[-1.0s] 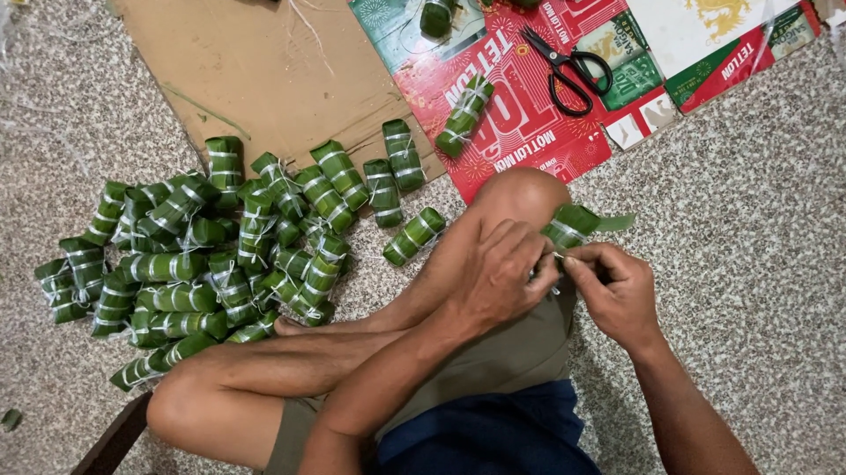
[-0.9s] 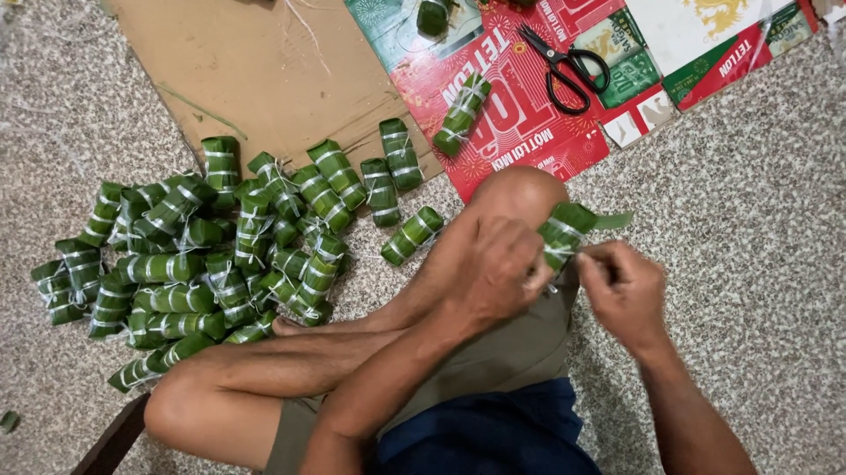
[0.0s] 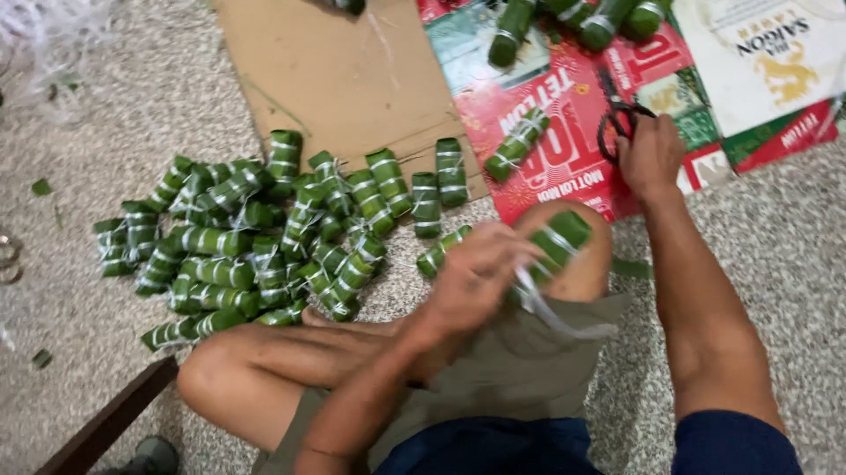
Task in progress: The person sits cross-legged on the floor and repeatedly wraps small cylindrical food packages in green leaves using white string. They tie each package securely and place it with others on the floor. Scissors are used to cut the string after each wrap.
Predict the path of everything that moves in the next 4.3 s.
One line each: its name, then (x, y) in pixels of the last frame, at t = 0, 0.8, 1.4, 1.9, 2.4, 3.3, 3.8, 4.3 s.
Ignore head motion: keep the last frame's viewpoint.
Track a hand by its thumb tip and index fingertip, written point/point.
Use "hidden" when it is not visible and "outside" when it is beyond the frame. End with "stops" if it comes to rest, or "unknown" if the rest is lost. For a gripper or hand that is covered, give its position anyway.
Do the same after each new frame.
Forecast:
black-handled scissors: (619, 116) (581, 131) (443, 199) (641, 149) (636, 163) stops
green leaf-wrapped roll: (551, 249) (409, 181) stops
green leaf-wrapped roll: (512, 29) (512, 29) (512, 29) (512, 29) (512, 29) (458, 131) (412, 237) (387, 241)
white plastic string: (553, 314) (423, 296) (390, 304) (390, 280) (486, 118) (535, 85) (450, 195) (426, 235)
left hand: (525, 257)/(538, 255) (370, 196)/(381, 189) (368, 203)/(380, 200) (386, 193)/(385, 167) (465, 83)/(482, 67) (442, 164)/(443, 137) (412, 263)/(405, 198) (375, 262)/(384, 216)
right hand: (619, 137)/(636, 115) (587, 155)/(607, 156) (462, 212)/(459, 166) (631, 167)/(663, 159) (502, 149)/(485, 157) (538, 131)/(524, 135) (445, 229)/(440, 208) (474, 204)/(464, 242)

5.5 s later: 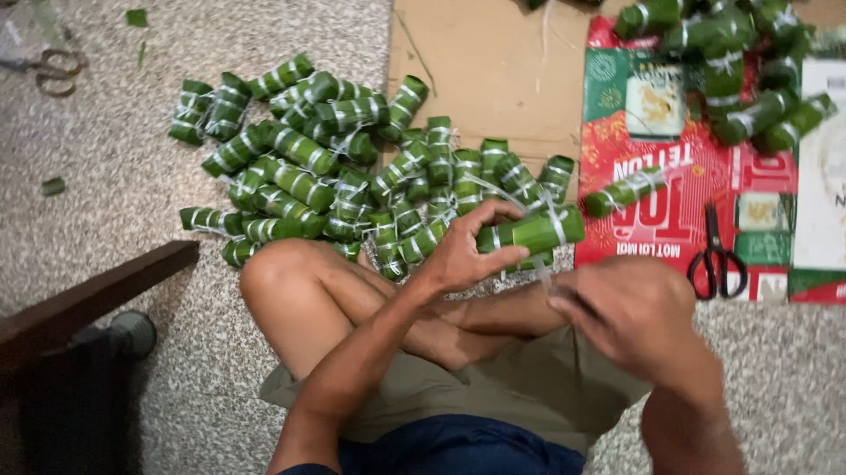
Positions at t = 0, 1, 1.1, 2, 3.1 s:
green leaf-wrapped roll: (531, 234) (582, 256) (598, 268) (672, 325) (700, 324)
white plastic string: (542, 268) (575, 268) (585, 275) (643, 330) (680, 340)
left hand: (522, 250)/(522, 216) (571, 280)/(560, 222) (581, 253)/(586, 245) (669, 295)/(661, 284) (682, 340)/(687, 329)
right hand: (550, 297)/(563, 292) (588, 276)/(583, 288) (597, 285)/(599, 273) (666, 338)/(657, 354) (701, 345)/(682, 347)

